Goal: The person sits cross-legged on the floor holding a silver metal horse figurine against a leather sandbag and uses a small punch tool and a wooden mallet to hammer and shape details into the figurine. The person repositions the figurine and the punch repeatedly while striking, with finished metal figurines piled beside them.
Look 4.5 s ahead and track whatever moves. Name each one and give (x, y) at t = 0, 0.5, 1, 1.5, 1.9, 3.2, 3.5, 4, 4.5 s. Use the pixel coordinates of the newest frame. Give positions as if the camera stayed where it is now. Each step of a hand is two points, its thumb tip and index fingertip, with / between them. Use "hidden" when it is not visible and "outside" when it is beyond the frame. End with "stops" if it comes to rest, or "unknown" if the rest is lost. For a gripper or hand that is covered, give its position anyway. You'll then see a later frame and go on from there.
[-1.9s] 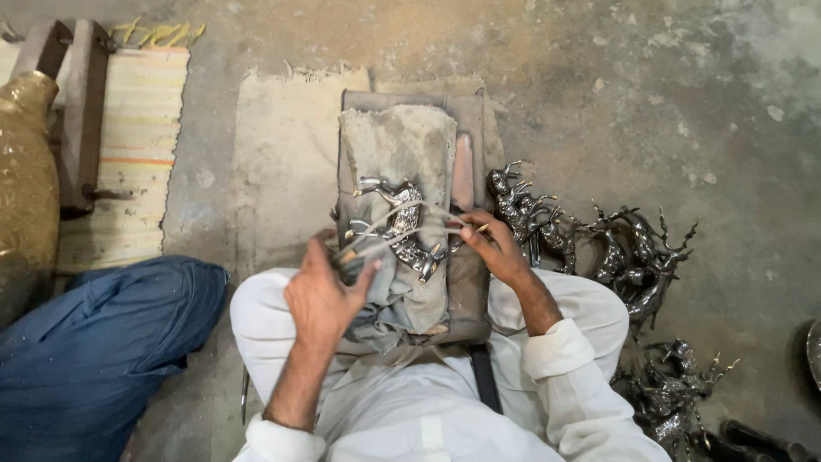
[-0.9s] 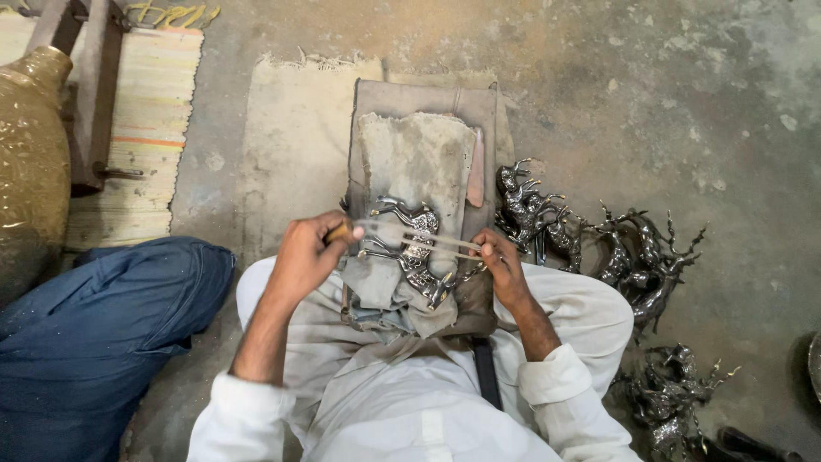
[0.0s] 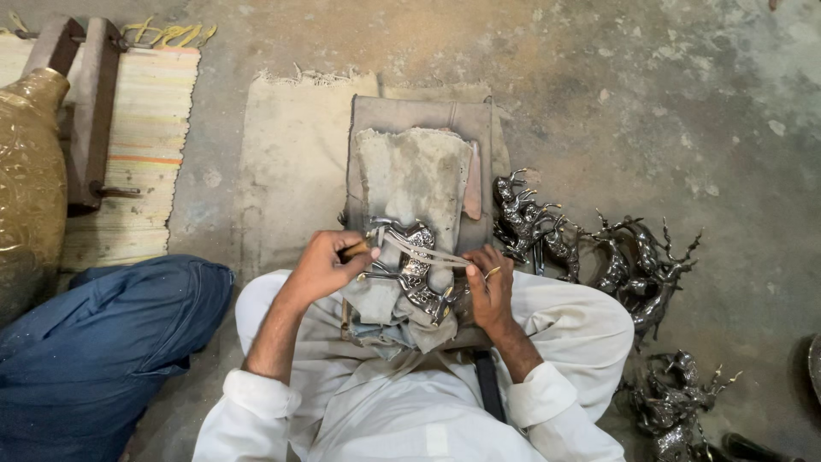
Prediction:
silver metal animal figurine: (416, 271) (414, 270) (412, 267) (412, 269) (410, 272) (426, 285) stops
beige cord loop: (421, 252) (403, 245) (409, 248) (411, 248) (410, 246) (442, 255) stops
small brown punch tool: (355, 249) (309, 234) hidden hidden hidden (342, 250) (355, 244) (385, 251) (387, 273)
dark wooden mallet stick: (489, 385) (489, 385) (489, 385) (489, 385) (489, 385) (489, 385) (504, 385) (551, 301) (501, 248)
left hand: (378, 253)/(353, 261) (325, 241)/(326, 225) (373, 248)/(375, 235) (372, 217)/(359, 209) (378, 219)/(380, 211) (360, 267)/(350, 243) (376, 260)/(367, 239) (405, 264)/(387, 245) (407, 269)/(388, 259)
right hand: (466, 261)/(464, 249) (471, 264)/(463, 257) (471, 266)/(464, 255) (469, 264)/(464, 252) (470, 259)/(464, 248) (490, 321)/(494, 300) (477, 336)/(488, 310) (539, 304)/(528, 289) (496, 254)/(496, 223)

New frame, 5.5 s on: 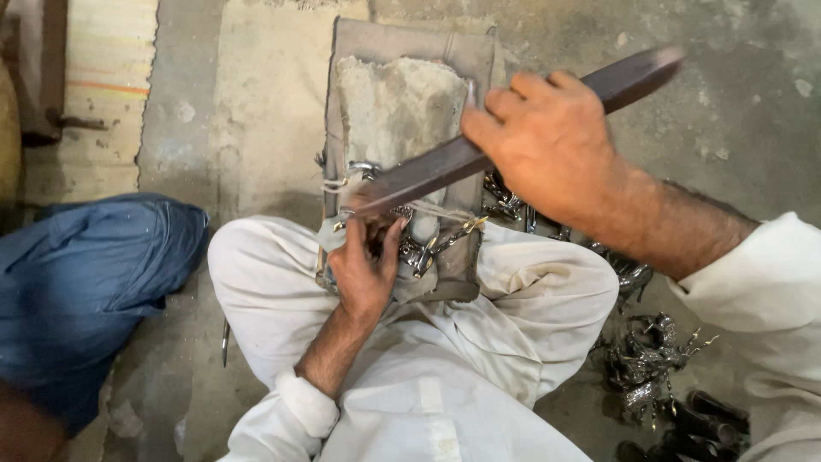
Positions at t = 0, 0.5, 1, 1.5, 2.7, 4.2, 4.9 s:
small brown punch tool: (373, 228) (378, 230) (379, 230) (379, 230) (385, 217) (392, 214) (383, 224)
dark wooden mallet stick: (513, 132) (519, 126) (517, 121) (517, 121) (503, 119) (519, 126) (479, 114)
left hand: (398, 223)/(375, 221) (401, 223)/(379, 229) (405, 224)/(380, 208) (405, 224)/(385, 223) (405, 222)/(385, 210) (406, 224)/(385, 198) (408, 230)/(387, 222)
right hand: (492, 149)/(478, 131) (497, 142)/(480, 126) (496, 137)/(478, 121) (497, 145)/(480, 121) (499, 138)/(488, 109) (509, 147)/(494, 121) (496, 142)/(482, 112)

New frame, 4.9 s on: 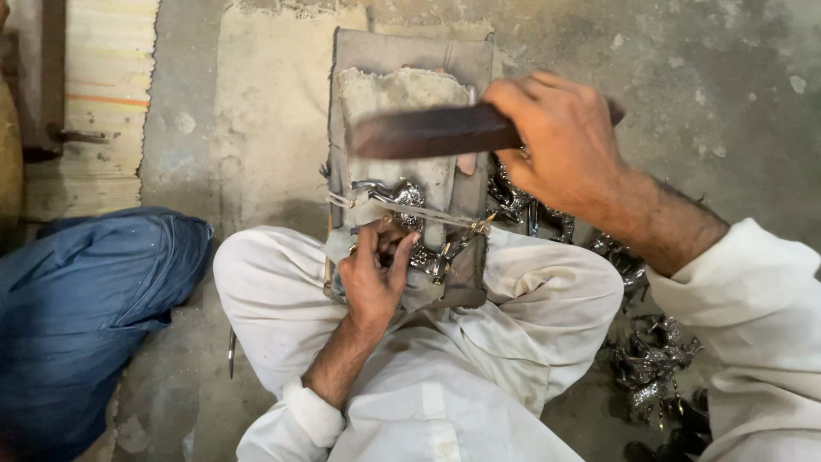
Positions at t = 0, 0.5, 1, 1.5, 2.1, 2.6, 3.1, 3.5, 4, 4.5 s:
small brown punch tool: (386, 231) (391, 221) (398, 219) (399, 215) (393, 225) (395, 217) stops
dark wooden mallet stick: (488, 127) (494, 155) (512, 176) (517, 162) (533, 162) (523, 160) (521, 141) (506, 139) (516, 143) (530, 144)
left hand: (411, 236)/(390, 229) (409, 226)/(394, 202) (415, 230)/(395, 210) (412, 229)/(395, 210) (412, 229)/(393, 212) (410, 227)/(392, 207) stops
right hand: (498, 148)/(484, 119) (487, 187)/(477, 171) (507, 198)/(496, 160) (524, 178)/(505, 143) (515, 184)/(503, 152) (519, 171)/(501, 146) (523, 160)/(514, 135) (518, 169)/(501, 136) (518, 159)/(498, 135) (517, 161)/(499, 134)

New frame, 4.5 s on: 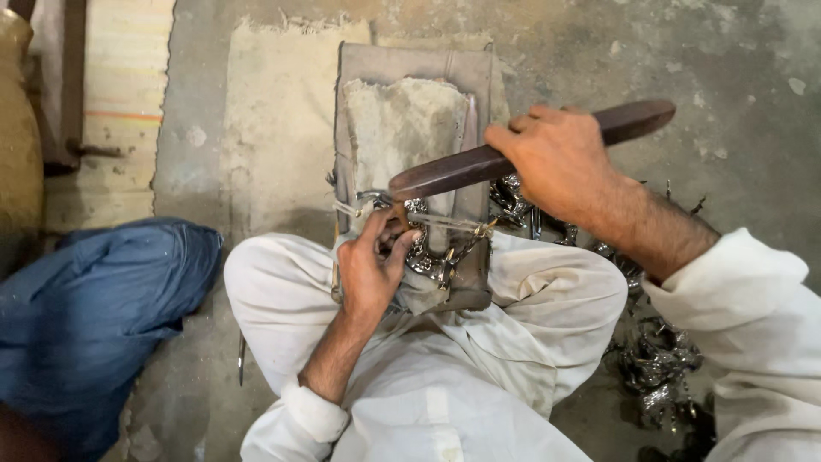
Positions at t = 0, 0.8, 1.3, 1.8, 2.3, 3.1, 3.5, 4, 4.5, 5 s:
dark wooden mallet stick: (531, 149) (510, 141) (526, 144) (516, 146) (507, 143) (520, 149) (512, 138) (508, 145) (523, 155) (520, 157)

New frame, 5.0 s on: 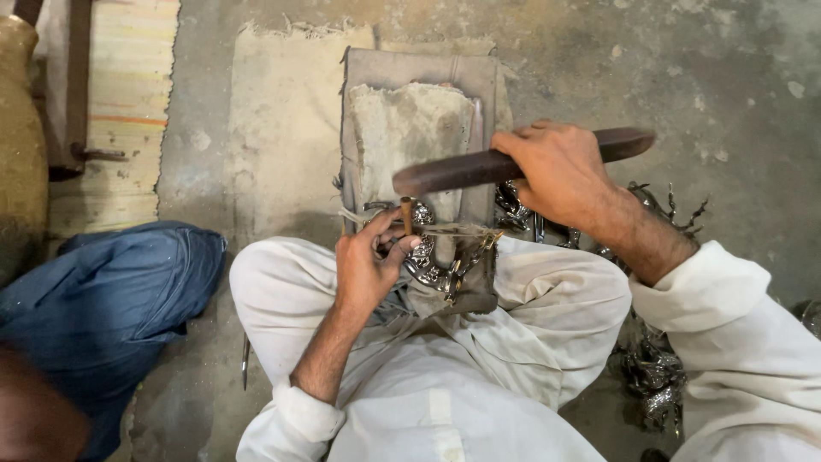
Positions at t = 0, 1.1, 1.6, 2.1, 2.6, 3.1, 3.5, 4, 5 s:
small brown punch tool: (408, 217) (426, 241) (444, 244) (444, 245) (445, 250) (447, 253) (446, 257) (447, 261) (437, 246)
dark wooden mallet stick: (523, 160) (515, 211) (550, 238) (549, 227) (549, 264) (556, 268) (540, 280) (561, 282) (551, 282)
left hand: (418, 238)/(404, 208) (430, 261)/(432, 230) (431, 261)/(443, 233) (431, 261)/(442, 238) (431, 264)/(447, 237) (432, 267)/(449, 243) (421, 267)/(451, 246) (411, 269)/(448, 251) (418, 264)/(448, 244)
right hand: (522, 178)/(504, 152) (511, 237)/(517, 213) (545, 249)/(544, 216) (545, 254)/(547, 225) (543, 269)/(552, 242) (541, 277)/(557, 258) (532, 289)/(547, 267) (531, 293)/(546, 279) (520, 292)/(541, 276)

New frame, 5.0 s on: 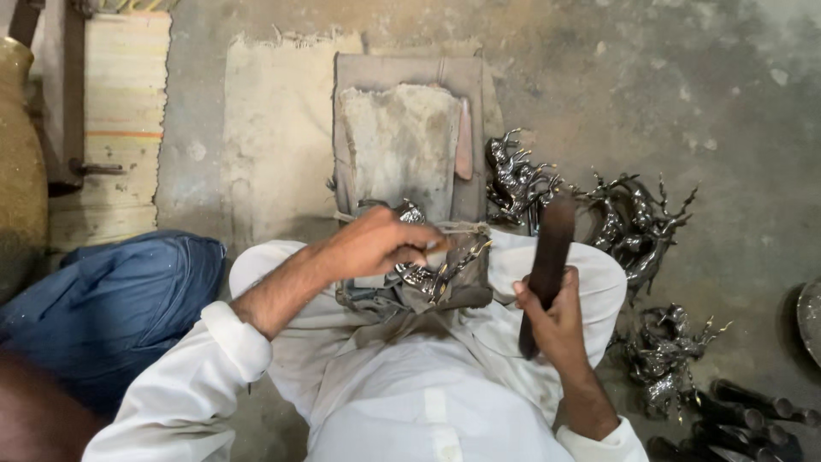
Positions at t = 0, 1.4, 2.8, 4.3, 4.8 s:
small brown punch tool: (434, 244) (441, 257) (377, 250) (387, 242) (386, 248)
dark wooden mallet stick: (548, 275) (534, 279) (474, 182) (487, 162) (477, 155)
left hand: (416, 262)/(445, 241) (424, 273)/(442, 249) (400, 256)/(379, 246) (406, 254)/(386, 238) (404, 256)/(382, 239)
right hand: (519, 286)/(538, 270) (530, 287)/(539, 260) (465, 195)/(444, 176) (496, 178)/(470, 157) (482, 174)/(464, 143)

